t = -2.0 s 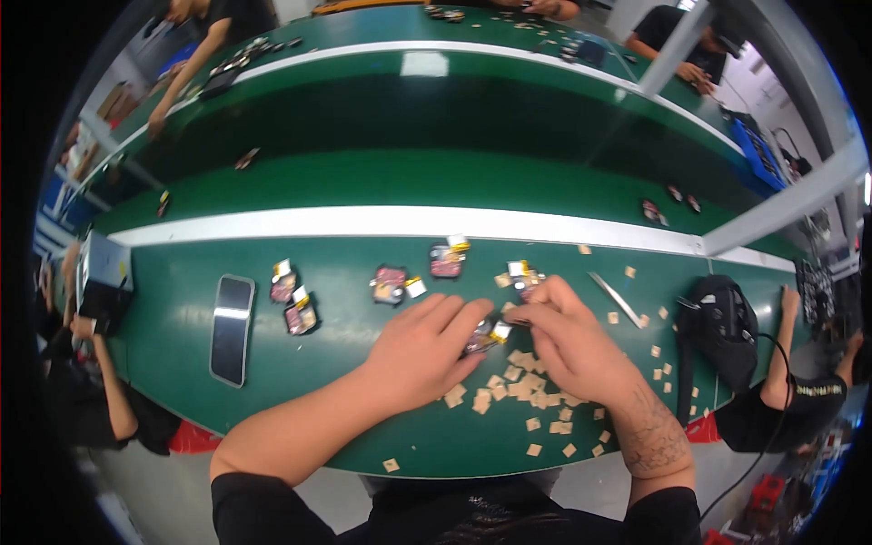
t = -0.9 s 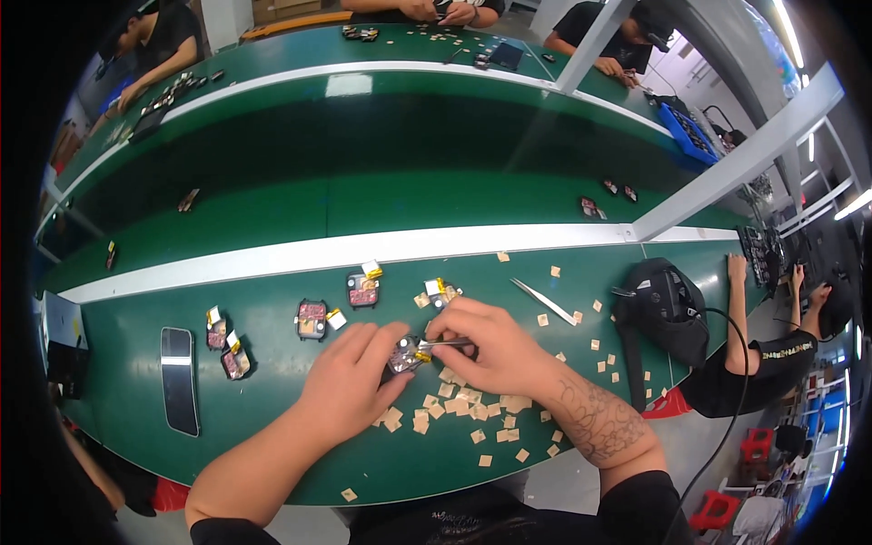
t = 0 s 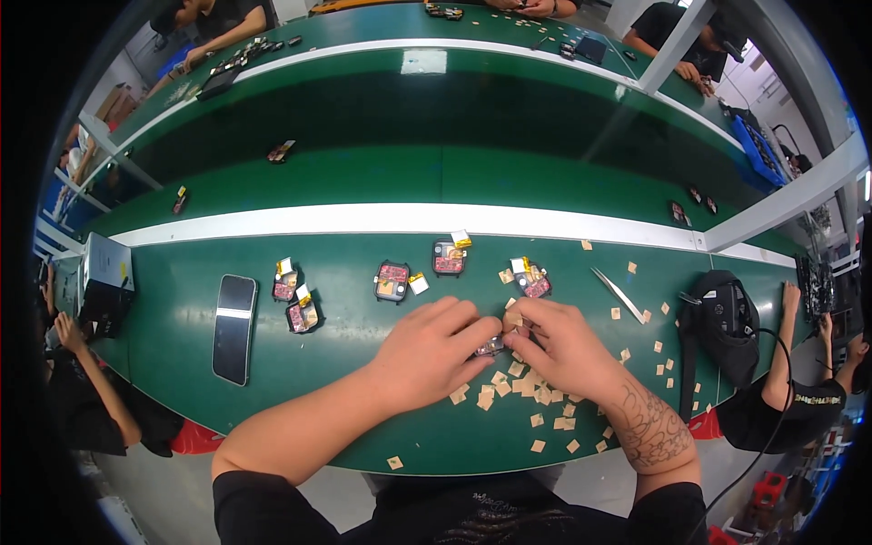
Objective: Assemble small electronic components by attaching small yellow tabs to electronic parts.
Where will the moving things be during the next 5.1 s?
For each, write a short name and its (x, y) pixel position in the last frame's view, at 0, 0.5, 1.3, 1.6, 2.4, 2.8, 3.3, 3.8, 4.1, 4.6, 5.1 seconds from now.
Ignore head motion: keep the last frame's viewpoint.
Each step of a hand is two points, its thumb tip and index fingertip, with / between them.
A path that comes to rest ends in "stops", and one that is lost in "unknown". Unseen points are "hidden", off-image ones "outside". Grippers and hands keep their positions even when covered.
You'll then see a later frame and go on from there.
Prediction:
smartwatch case with red circuit board: (490, 343) (497, 334) (488, 342) (484, 343) (485, 367) (556, 347) (669, 261) (653, 184) (669, 183) stops
smartwatch case with red circuit board: (679, 213) (679, 213) (679, 213) (679, 213) (679, 213) (679, 213) hidden hidden hidden hidden (574, 315)
dark tweezers: (529, 331) (528, 328) (520, 333) (523, 333) (502, 329) (545, 282) (597, 224) (623, 231) (706, 267) (651, 314) (619, 276)
left hand: (485, 360)/(493, 329) (477, 363)/(482, 346) (486, 358)/(484, 333) (487, 360)/(486, 330) (488, 354)/(480, 330) (493, 322)/(488, 294) (554, 228)/(561, 209) (597, 167)/(600, 154) (690, 216)/(703, 199) (692, 217)/(698, 210) (504, 332)/(519, 291)
right hand: (505, 342)/(510, 328) (511, 339)/(500, 324) (503, 341)/(498, 322) (504, 341)/(499, 322) (497, 331)/(489, 320) (510, 301)/(505, 286) (576, 226)/(584, 215) (613, 229)/(636, 209) (704, 246)/(719, 243) (641, 278)/(654, 273) (608, 293)/(604, 278)

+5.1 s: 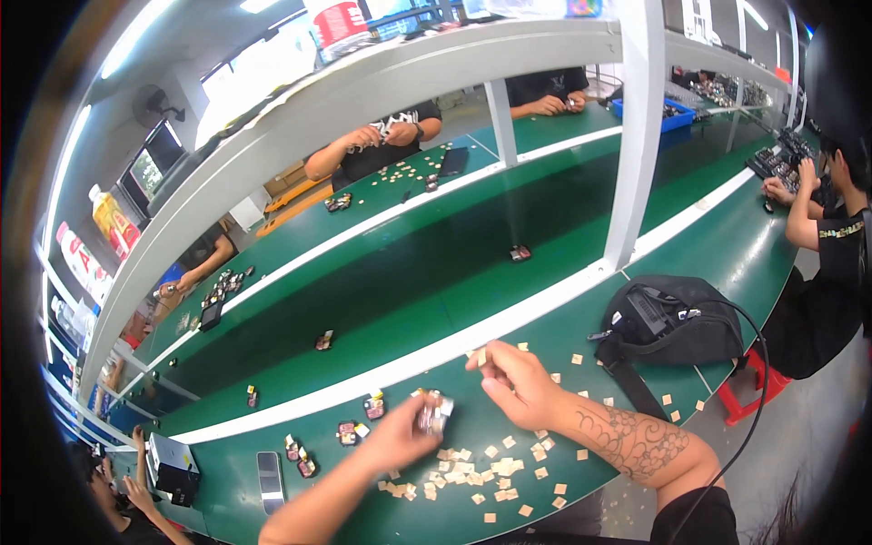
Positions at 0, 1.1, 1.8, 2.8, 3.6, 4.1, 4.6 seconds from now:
smartwatch case with red circuit board: (433, 416) (410, 458) (410, 459) (408, 465) (406, 460) (404, 454) (403, 451)
dark tweezers: (488, 365) hidden (448, 441) (440, 441) (447, 449) (452, 437) (447, 441)
left hand: (440, 439)/(441, 406) (436, 474)/(416, 447) (435, 475)/(416, 448) (433, 482)/(419, 453) (425, 474)/(416, 451) (426, 474)/(425, 461) (429, 475)/(427, 458)
right hand: (482, 383)/(475, 374) (454, 454)/(443, 449) (453, 445)/(446, 440) (432, 449)/(424, 438) (448, 453)/(431, 450) (442, 449)/(435, 441) (440, 450)/(430, 440)

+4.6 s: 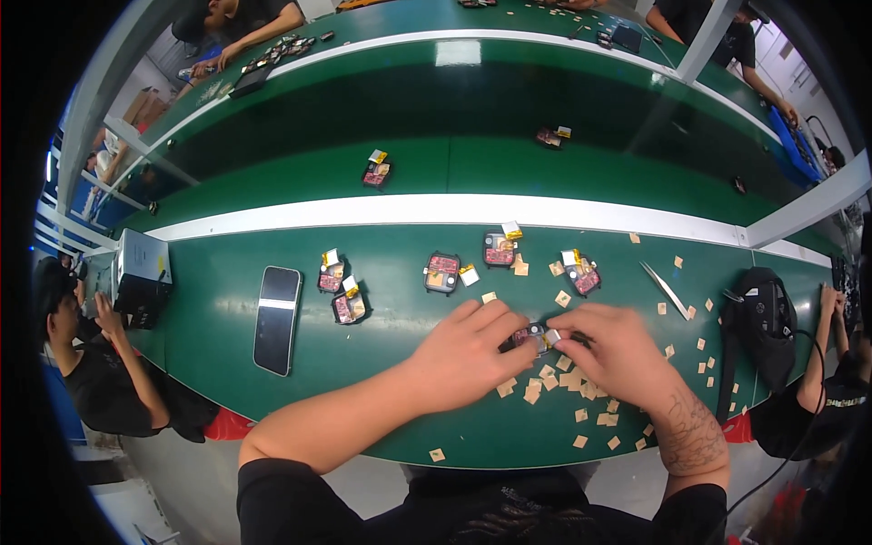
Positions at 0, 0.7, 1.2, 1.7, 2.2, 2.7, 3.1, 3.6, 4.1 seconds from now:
smartwatch case with red circuit board: (531, 337) (532, 337) (530, 345) (544, 336) (538, 338) (476, 189) (441, 149) (509, 162) (509, 162)
smartwatch case with red circuit board: (550, 138) (550, 138) (550, 138) (550, 138) (550, 138) (550, 138) (550, 138) (683, 164) (573, 338)
dark tweezers: (575, 337) (572, 342) (568, 355) (572, 337) (575, 338) (570, 320) (574, 318) (579, 316) (584, 313)
left hand: (517, 367)/(529, 346) (523, 367)/(527, 344) (527, 367)/(527, 342) (528, 370)/(531, 344) (528, 352)/(522, 333) (437, 198)/(429, 186) (417, 143)/(413, 126) (607, 163)/(624, 128) (516, 347)/(541, 296)
right hand: (560, 345)/(553, 327) (549, 347)/(542, 331) (547, 354)/(543, 343) (553, 346)/(551, 332) (544, 346)/(547, 339) (549, 328)/(554, 313) (545, 320)/(539, 310) (554, 306)/(539, 288) (574, 312)/(568, 307)

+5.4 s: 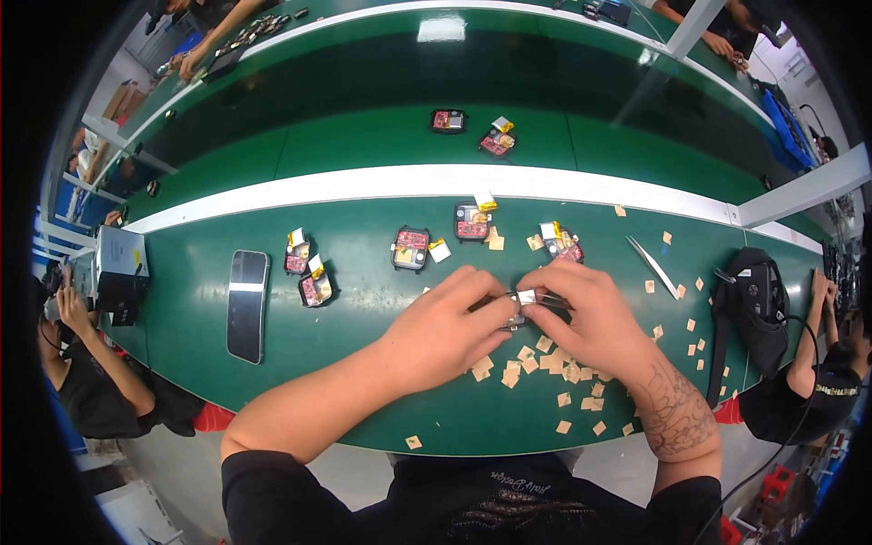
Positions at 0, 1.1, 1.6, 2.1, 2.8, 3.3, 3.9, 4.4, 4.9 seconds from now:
smartwatch case with red circuit board: (518, 309) (512, 313) (514, 314) (513, 311) (508, 319) (511, 314) (565, 319) (544, 151) (584, 118)
smartwatch case with red circuit board: (497, 140) (497, 140) (497, 140) (497, 140) (497, 140) (497, 140) (497, 140) (497, 140) (629, 157)
dark tweezers: (550, 300) (535, 323) (547, 316) (545, 315) (549, 306) (544, 292) (565, 288) hidden hidden
left hand: (500, 338)/(515, 306) (498, 338)/(506, 319) (501, 338)/(506, 317) (505, 337)/(510, 310) (502, 338)/(513, 305) (489, 335)/(506, 311) (501, 299)/(508, 268) (493, 151)/(490, 139) (608, 166)/(619, 125)
right hand: (531, 307)/(536, 289) (531, 326)/(521, 303) (527, 323)/(522, 302) (532, 316)/(522, 298) (526, 312)/(521, 299) (525, 298)/(519, 280) (529, 293)/(527, 272) (547, 257)/(557, 222) (507, 287)/(501, 277)

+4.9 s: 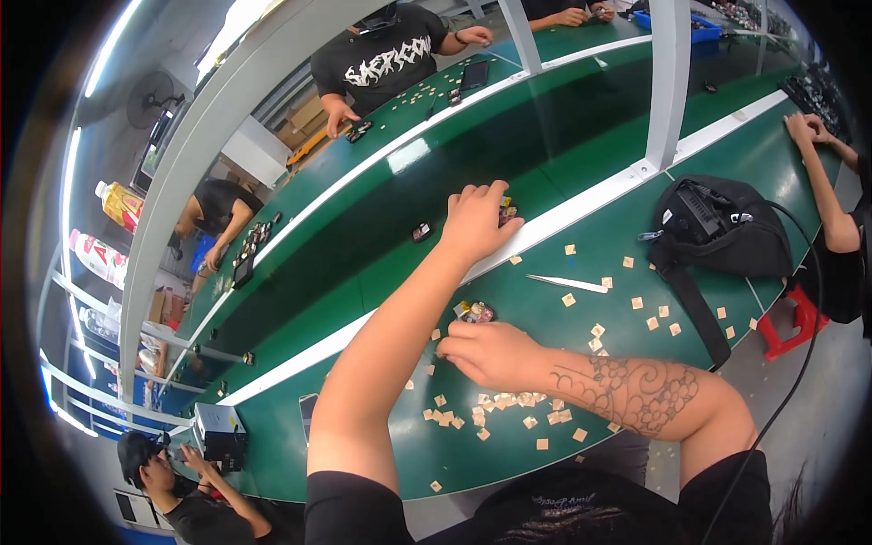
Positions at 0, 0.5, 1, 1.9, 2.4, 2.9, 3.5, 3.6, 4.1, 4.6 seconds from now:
smartwatch case with red circuit board: (505, 213) (468, 284) (466, 366) (482, 366) (487, 372) (484, 373) (482, 374) (482, 374) (480, 379) (475, 377)
dark tweezers: hidden hidden (464, 357) (495, 348) (485, 354) (494, 356) (488, 366) (490, 365) (494, 366) (498, 350)
left hand: (514, 223)/(503, 186) (478, 302)/(469, 255) (461, 386)/(443, 333) (466, 387)/(450, 345) (469, 391)/(462, 370) (469, 399)/(467, 379) (470, 398)/(464, 378) (471, 399)/(464, 377) (469, 396)/(456, 375) (470, 393)/(457, 369)
right hand: (454, 359)/(447, 354) (450, 377)/(457, 371) (475, 362)/(462, 355) (486, 361)/(475, 348) (478, 366)/(468, 355) (488, 369)/(475, 359) (480, 379)/(468, 367) (481, 380)/(470, 367) (484, 376)/(474, 367) (482, 359)/(475, 351)

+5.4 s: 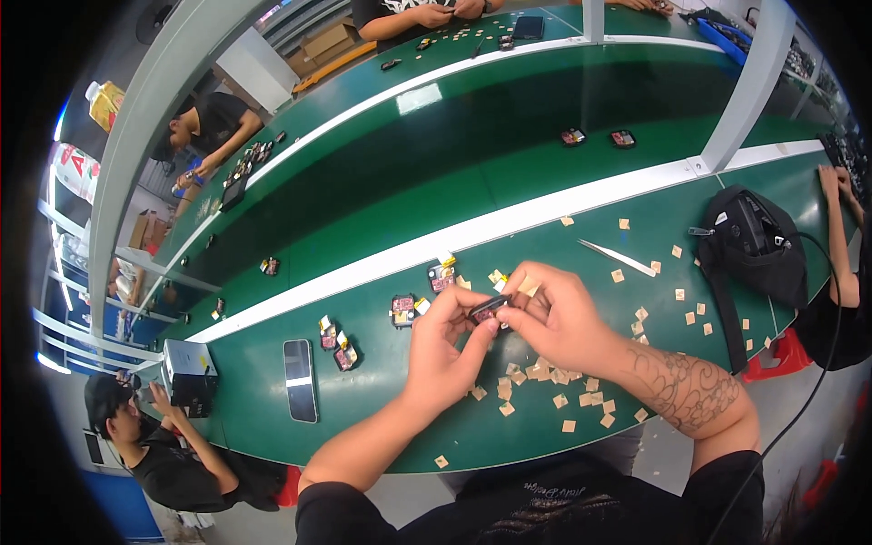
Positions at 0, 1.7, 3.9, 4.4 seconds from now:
smartwatch case with red circuit board: (490, 308) (423, 186) stops
smartwatch case with red circuit board: (441, 277) (441, 277) (491, 342) (492, 345)
dark tweezers: (531, 293) hidden (518, 331) (531, 333)
left hand: (496, 323)/(492, 306) (423, 241)/(419, 210) (489, 360)/(492, 309) (486, 363)/(492, 330)
right hand: (503, 314)/(507, 306) (521, 273)/(521, 274) (525, 334)/(508, 327) (512, 338)/(502, 322)

